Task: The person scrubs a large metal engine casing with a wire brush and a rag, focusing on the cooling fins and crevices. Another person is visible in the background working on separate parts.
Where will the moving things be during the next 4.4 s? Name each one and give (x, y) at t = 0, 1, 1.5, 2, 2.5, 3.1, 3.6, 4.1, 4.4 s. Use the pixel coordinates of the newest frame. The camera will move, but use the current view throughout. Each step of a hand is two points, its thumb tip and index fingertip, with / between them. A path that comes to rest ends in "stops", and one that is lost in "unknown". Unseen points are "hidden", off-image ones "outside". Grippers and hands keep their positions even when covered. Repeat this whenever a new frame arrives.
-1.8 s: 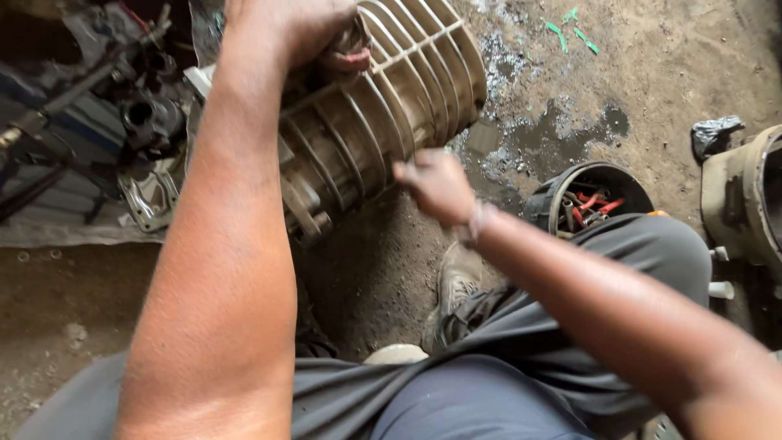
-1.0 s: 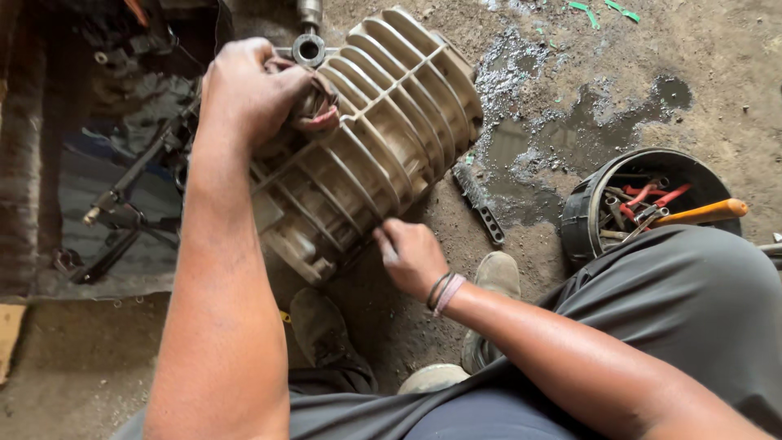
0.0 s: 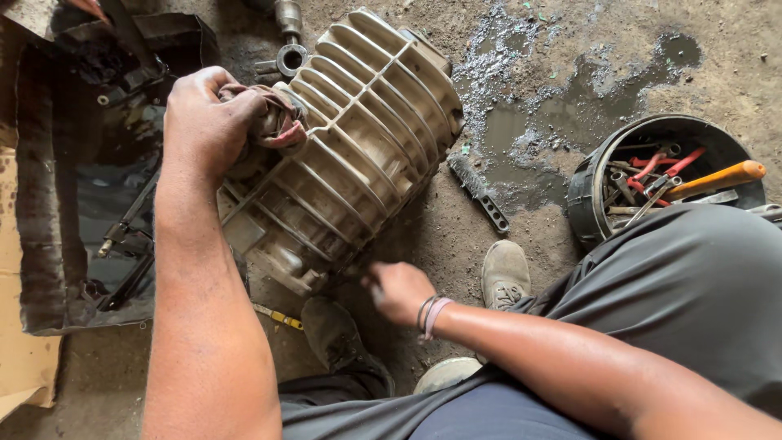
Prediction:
ribbed metal engine casing: (340, 153) (327, 171) (327, 168) (328, 164) (334, 168) (327, 166) (328, 159) (335, 159) (337, 157)
small metal scraper blade: (364, 275) (382, 252) (380, 246) (373, 248) (385, 238) (383, 242) (368, 250) (377, 244) (380, 242)
right hand: (371, 276)/(376, 277) (383, 264)/(388, 259) (386, 258)/(387, 255) (364, 254)/(381, 253) (395, 248)/(394, 253) (389, 257)/(388, 247) (373, 252)/(369, 253) (377, 242)/(397, 242) (386, 239)/(402, 241)

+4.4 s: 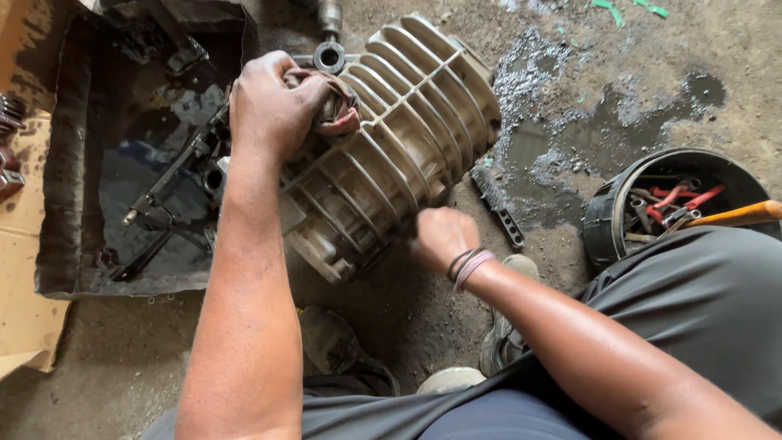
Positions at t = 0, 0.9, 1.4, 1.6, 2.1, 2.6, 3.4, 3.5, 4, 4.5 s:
ribbed metal engine casing: (381, 149) (385, 161) (393, 159) (390, 155) (384, 151) (386, 152) (397, 163) stops
dirty reddish rag: (335, 106) (339, 115) (340, 108) (341, 109) (333, 105) (336, 105) (348, 113) stops
small metal scraper blade: (408, 238) (407, 246) (381, 270) (370, 281) (356, 281) (394, 246) (401, 247) (402, 246) (380, 270) (412, 249)
left hand: (320, 77)/(301, 80) (331, 81)/(310, 87) (331, 84)/(314, 88) (332, 75)/(310, 82) (319, 75)/(304, 79) (319, 79)/(303, 85) (339, 85)/(322, 89) stops
right hand: (415, 236)/(430, 239) (410, 241)/(429, 237) (395, 261)/(424, 255) (369, 285)/(394, 277) (363, 289)/(369, 298) (397, 253)/(392, 255) (402, 249)/(409, 260) (400, 248)/(405, 256) (383, 276)/(388, 271) (405, 249)/(411, 241)

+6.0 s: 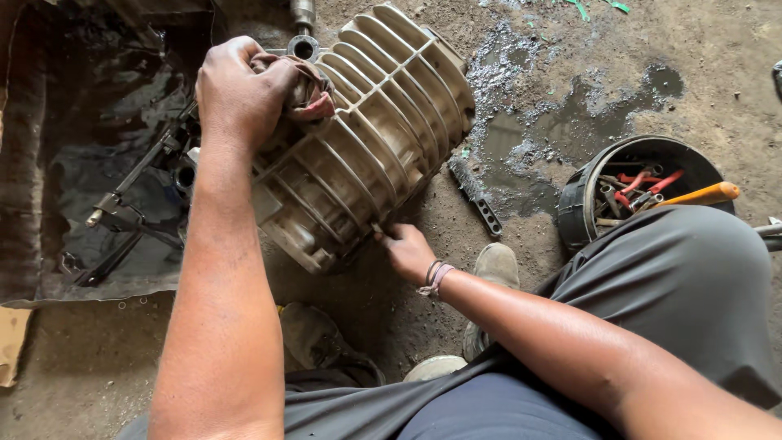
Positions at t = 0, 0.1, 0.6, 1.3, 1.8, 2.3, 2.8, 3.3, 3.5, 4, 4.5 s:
ribbed metal engine casing: (357, 141) (358, 140) (358, 140) (354, 142) (357, 138) (358, 140) (359, 141) (360, 139) (359, 141) (366, 139) (372, 149)
left hand: (287, 62)/(270, 70) (288, 63)/(270, 71) (287, 64)/(270, 72) (281, 63)/(269, 74) (282, 61)/(270, 72) (282, 63)/(271, 71) (286, 64)/(270, 75) (287, 66)/(274, 76) (288, 65)/(274, 74) (291, 64)/(277, 72) (303, 69)/(283, 80)
right hand: (374, 232)/(378, 237) (374, 233)/(375, 243) (375, 232)/(384, 244) (376, 236)/(375, 240) (380, 237)/(389, 243) (381, 232)/(390, 238) (383, 232)/(391, 235) (386, 235)/(387, 239) (379, 252)/(385, 258) (388, 238)/(387, 240) (390, 234)/(394, 236)

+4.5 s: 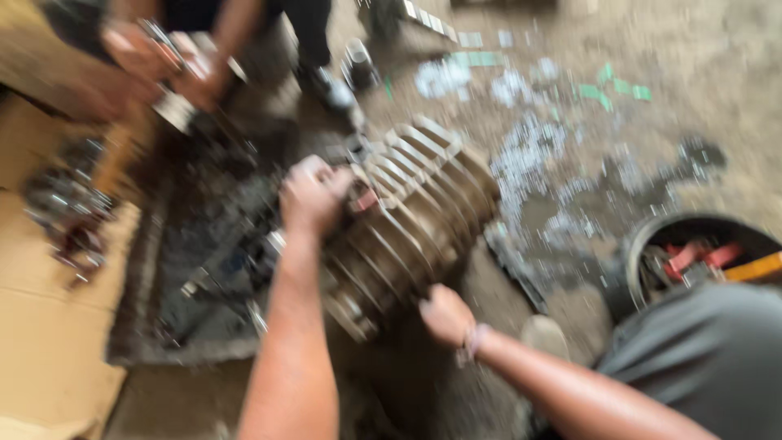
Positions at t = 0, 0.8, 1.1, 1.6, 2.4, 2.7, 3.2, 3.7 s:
dirty reddish rag: (359, 193) (355, 190) (354, 188) (349, 182) (349, 179) stops
small metal scraper blade: (424, 298) (401, 309) (422, 303) (414, 294) (419, 294) (420, 299) (405, 304) (388, 322)
left hand: (346, 172)/(331, 180) (348, 168)/(334, 177) (341, 165)/(326, 177) (333, 164)/(325, 167) (333, 160)/(322, 166) stops
right hand: (420, 303)/(424, 305) (407, 328)/(411, 318) (427, 316)/(422, 305) (423, 309)/(419, 300) (429, 305)/(424, 302) (428, 314)/(425, 305) (409, 322)/(410, 317) (394, 327)/(396, 323)

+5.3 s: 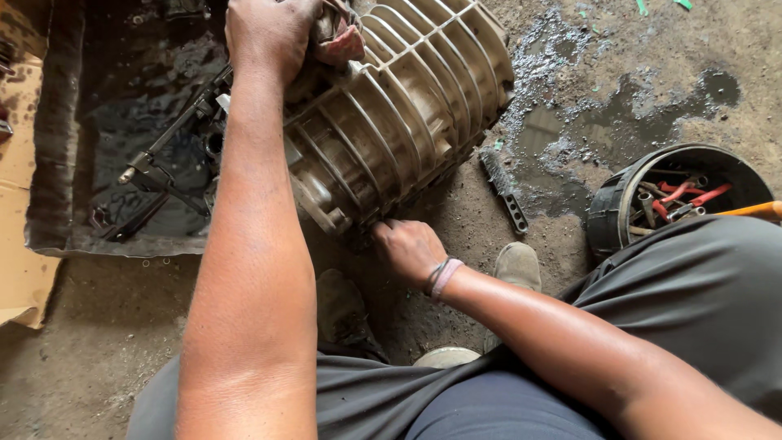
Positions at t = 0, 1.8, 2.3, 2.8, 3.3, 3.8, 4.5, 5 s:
ribbed metal engine casing: (385, 112) hidden hidden hidden (396, 112) (398, 108) (403, 109) (401, 115)
small metal scraper blade: (376, 227) (347, 243) (353, 242) (346, 241) (360, 241) (365, 230) (365, 209) (378, 223)
right hand: (388, 243)/(387, 240) (359, 252)/(355, 255) (358, 251)/(356, 256) (357, 253)/(355, 260) (366, 249)/(364, 256) (374, 238)/(373, 246) (374, 218)/(380, 221) (376, 223)/(378, 225)

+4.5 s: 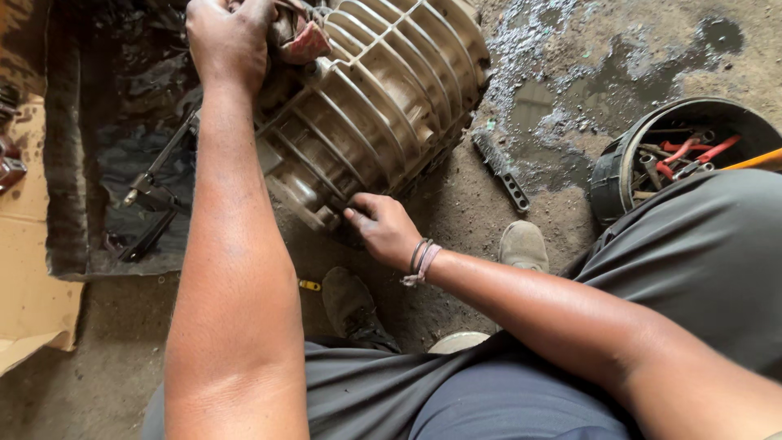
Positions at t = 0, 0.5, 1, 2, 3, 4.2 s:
ribbed metal engine casing: (367, 105) (367, 111) (364, 112) (349, 110) (343, 105) (341, 102)
dirty reddish rag: (297, 34) (292, 39) (290, 33) (300, 50) (288, 42) (287, 36)
small metal scraper blade: (345, 209) (361, 222) (367, 214) (379, 42) (388, 172) (364, 126)
left hand: outside/(261, 12) outside/(253, 8) outside/(239, 6) (276, 20)/(258, 18) (220, 3)/(235, 20) outside/(232, 14)
right hand: (353, 218)/(361, 220) (358, 222)/(362, 224) (364, 221)/(369, 224) (389, 72)/(374, 66) (394, 171)/(399, 181) (372, 146)/(388, 164)

